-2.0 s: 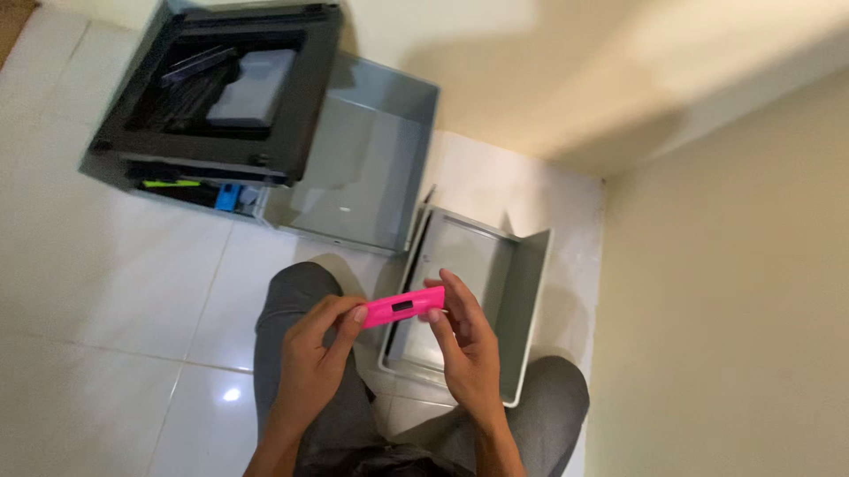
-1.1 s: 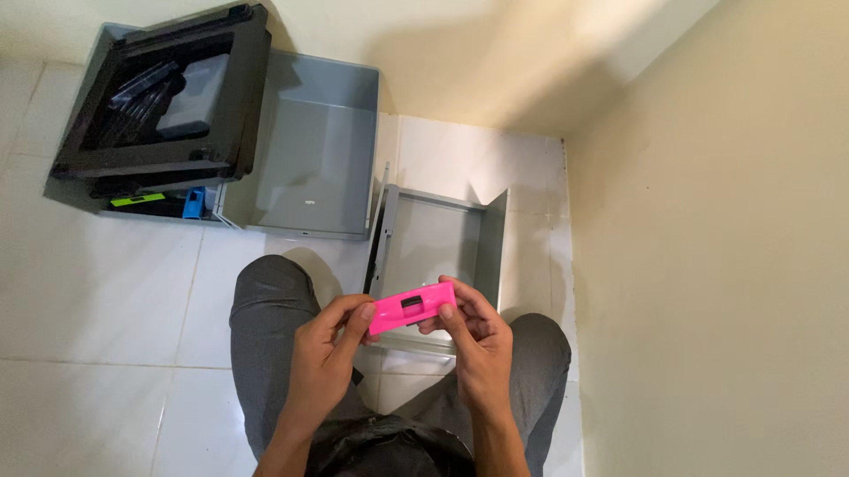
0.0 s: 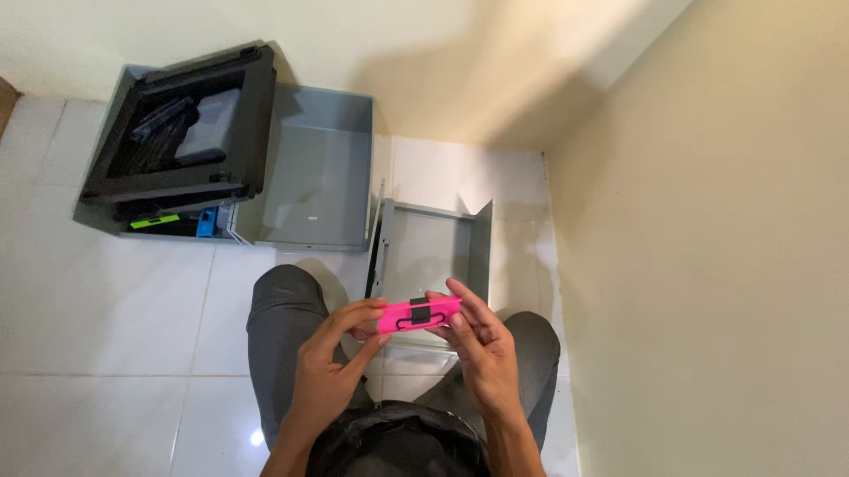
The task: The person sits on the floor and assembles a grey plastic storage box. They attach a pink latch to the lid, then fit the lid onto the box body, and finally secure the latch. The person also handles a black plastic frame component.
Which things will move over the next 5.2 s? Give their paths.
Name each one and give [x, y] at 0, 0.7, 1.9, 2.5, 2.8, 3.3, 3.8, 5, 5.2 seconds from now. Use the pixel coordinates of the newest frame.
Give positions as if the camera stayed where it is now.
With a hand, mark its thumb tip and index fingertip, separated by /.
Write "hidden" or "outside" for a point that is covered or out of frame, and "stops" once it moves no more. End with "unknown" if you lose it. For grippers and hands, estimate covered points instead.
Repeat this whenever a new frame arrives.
pink plastic latch: [419, 314] [421, 298] [420, 321] [442, 303] [446, 306] [441, 336] [441, 343] stops
grey plastic lid: [379, 254] [379, 254] [378, 265] [421, 271] [436, 300] [443, 338] [442, 352] [429, 358] [428, 367]
left hand: [386, 338]/[379, 309] [395, 333]/[399, 319] [384, 321]/[365, 305] [395, 309]/[385, 288] [391, 326]/[388, 295] [389, 360]/[393, 326] [388, 364]/[393, 330] [372, 355]/[382, 326] [376, 357]/[385, 331]
right hand: [456, 315]/[448, 282] [428, 316]/[435, 278] [422, 326]/[425, 304] [451, 309]/[450, 284] [464, 312]/[450, 291] [471, 346]/[435, 319] [465, 354]/[434, 324] [469, 358]/[468, 323] [467, 359]/[466, 327]

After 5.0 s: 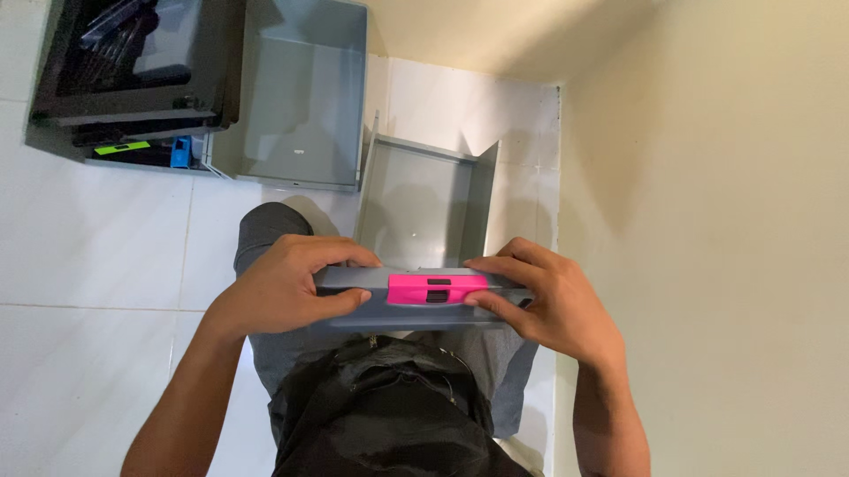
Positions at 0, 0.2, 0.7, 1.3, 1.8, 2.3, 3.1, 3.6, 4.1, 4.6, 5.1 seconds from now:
pink plastic latch: [438, 289] [437, 292] [443, 282] [436, 276] [423, 265] [425, 266] [427, 270] [419, 264] [421, 267] stops
grey plastic lid: [427, 302] [425, 312] [432, 281] [432, 276] [412, 291] [421, 299] [423, 310] [411, 294] stops
left hand: [364, 297]/[375, 266] [368, 299]/[378, 271] [394, 309]/[374, 268] [398, 296]/[367, 267] [391, 283]/[356, 259] [391, 294]/[385, 259] [393, 301]/[385, 273] [386, 292]/[371, 262] [385, 296]/[374, 265] [395, 299]/[383, 259] [403, 290]/[384, 267]
right hand: [470, 302]/[471, 265] [467, 304]/[468, 269] [475, 295]/[477, 259] [466, 293]/[472, 254] [450, 290]/[451, 254] [451, 294]/[457, 271] [456, 300]/[462, 275] [450, 291]/[451, 258] [450, 294]/[456, 258] [442, 292]/[441, 260] [438, 282]/[445, 258]

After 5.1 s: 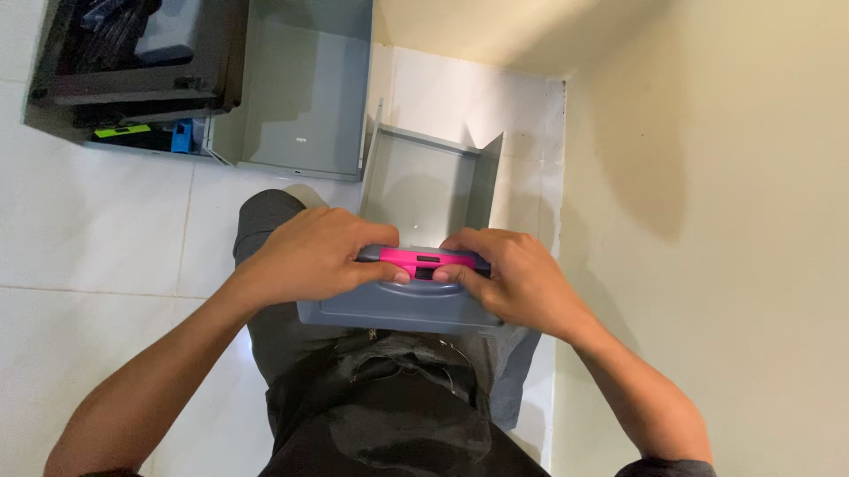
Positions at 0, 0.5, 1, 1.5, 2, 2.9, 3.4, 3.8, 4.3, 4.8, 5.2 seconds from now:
pink plastic latch: [427, 262] [415, 255] [411, 219] [440, 218] [486, 207] [518, 196] [575, 171] [582, 138] [554, 95] [568, 128] [594, 150]
grey plastic lid: [414, 291] [407, 280] [424, 237] [447, 210] [465, 201] [488, 192] [526, 153] [531, 79] [526, 77] [535, 126] [553, 137]
grey plastic box body: [428, 208] [428, 208] [428, 208] [428, 208] [428, 208] [419, 207] [419, 214] [413, 248] [406, 257] [409, 262] [415, 270]
left hand: [404, 283]/[385, 261] [396, 276]/[370, 259] [391, 244]/[381, 236] [422, 254]/[416, 231] [450, 265]/[450, 245] [359, 221]/[351, 197] [337, 221]/[328, 191] [317, 246]/[312, 212] [307, 258]/[298, 226] [315, 265]/[304, 228] [327, 135]/[329, 99]
right hand: [440, 276]/[447, 253] [427, 271]/[432, 237] [448, 227]/[456, 191] [445, 234]/[469, 195] [473, 225]/[493, 191] [507, 210]/[522, 178] [558, 191]/[579, 139] [568, 170]/[585, 94] [531, 131]/[528, 109] [523, 164]/[544, 163] [536, 184]/[559, 175]

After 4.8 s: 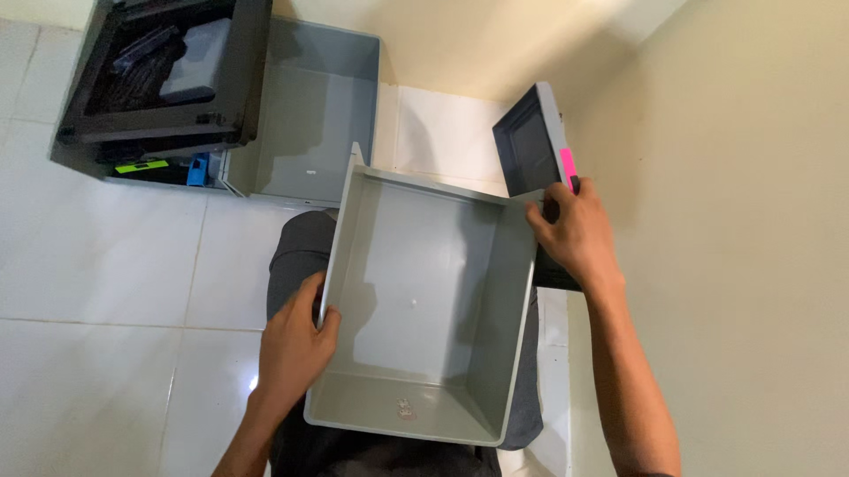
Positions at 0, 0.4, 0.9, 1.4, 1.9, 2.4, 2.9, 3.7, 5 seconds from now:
pink plastic latch: [570, 174] [595, 194] [629, 193] [526, 192] [500, 222] [497, 234] [470, 217] [466, 212] [478, 208]
grey plastic lid: [539, 172] [556, 183] [587, 183] [526, 163] [505, 206] [499, 214] [466, 209] [460, 208] [469, 203]
grey plastic box body: [423, 305] [429, 313] [433, 323] [441, 329] [444, 341] [444, 342] [434, 342] [440, 342] [443, 332]
left hand: [335, 307]/[325, 271] [347, 188]/[348, 155] [383, 213]/[399, 178] [391, 226]/[374, 149] [406, 239]/[396, 160] [401, 233]/[402, 173] [354, 219]/[358, 174] [361, 224]/[358, 167] [358, 243]/[338, 155]
right hand: [529, 207]/[549, 206] [543, 227]/[564, 218] [603, 222]/[615, 215] [536, 220]/[513, 171] [507, 253]/[478, 207] [502, 263]/[479, 216] [599, 229]/[585, 211] [598, 245]/[568, 223] [602, 245]/[581, 220]

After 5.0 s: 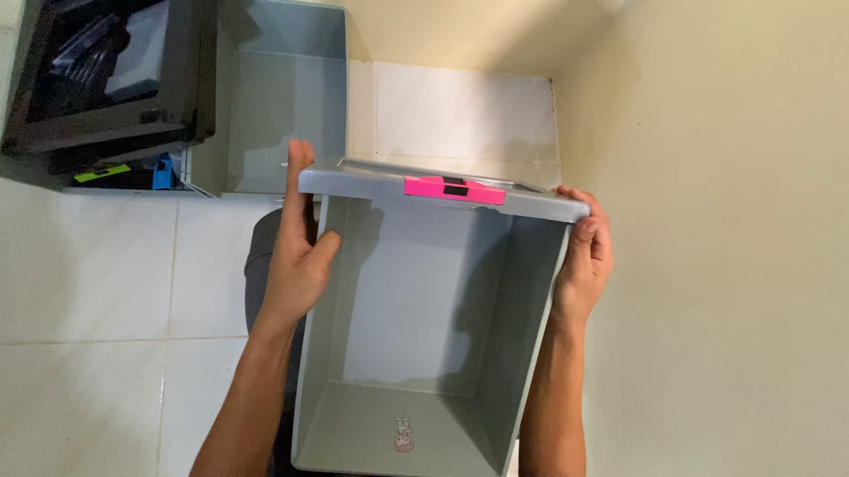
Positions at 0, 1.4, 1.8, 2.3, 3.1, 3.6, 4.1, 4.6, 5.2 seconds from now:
pink plastic latch: [455, 191] [448, 200] [453, 205] [461, 217] [458, 271] [437, 298] [435, 316] stops
grey plastic lid: [446, 187] [443, 196] [446, 201] [453, 209] [462, 213] [439, 248] [433, 265] stops
grey plastic box body: [424, 331] [421, 334] [423, 341] [425, 346] [439, 293] [435, 276] [433, 283] stops
left hand: [328, 239]/[294, 144] [306, 181]/[324, 169] [295, 178]/[320, 181] [293, 189]/[319, 184] [321, 231]/[309, 208] [335, 238]/[316, 236] [346, 223]/[334, 190] [351, 199]/[361, 202] [348, 204]/[359, 206]
right hand: [593, 222]/[570, 194] [584, 225]/[558, 206] [596, 221]/[557, 206] [611, 240]/[576, 216] [631, 267]/[620, 266] [559, 272]/[563, 278] [547, 254]/[553, 242] [542, 221]/[525, 219] [537, 226]/[528, 221]

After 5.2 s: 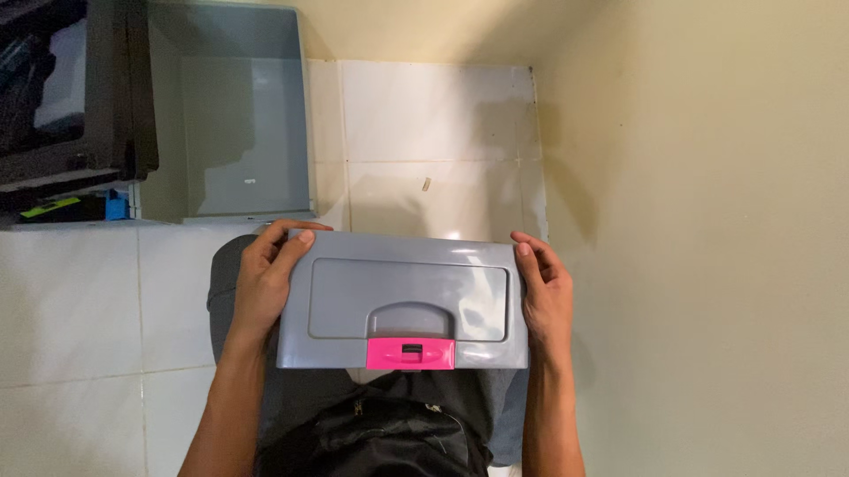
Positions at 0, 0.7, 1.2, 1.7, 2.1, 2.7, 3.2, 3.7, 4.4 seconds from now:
grey plastic box body: [406, 315] [410, 317] [407, 311] [407, 312] [406, 313] [405, 323] [392, 343] [404, 318] [397, 315]
left hand: [310, 234]/[325, 233] [302, 236]/[311, 215] [311, 245]/[323, 229] [311, 244]/[325, 231] [307, 241]/[312, 232] [320, 345]/[318, 309] [323, 325]/[265, 246] [371, 236]/[341, 240] [330, 217]/[327, 244]
right hand: [522, 246]/[514, 236] [527, 244]/[505, 244] [524, 246]/[494, 245] [525, 246]/[494, 243] [513, 248]/[512, 235] [433, 347]/[478, 286] [460, 306]/[477, 260] [402, 247]/[415, 240] [367, 243]/[390, 242]

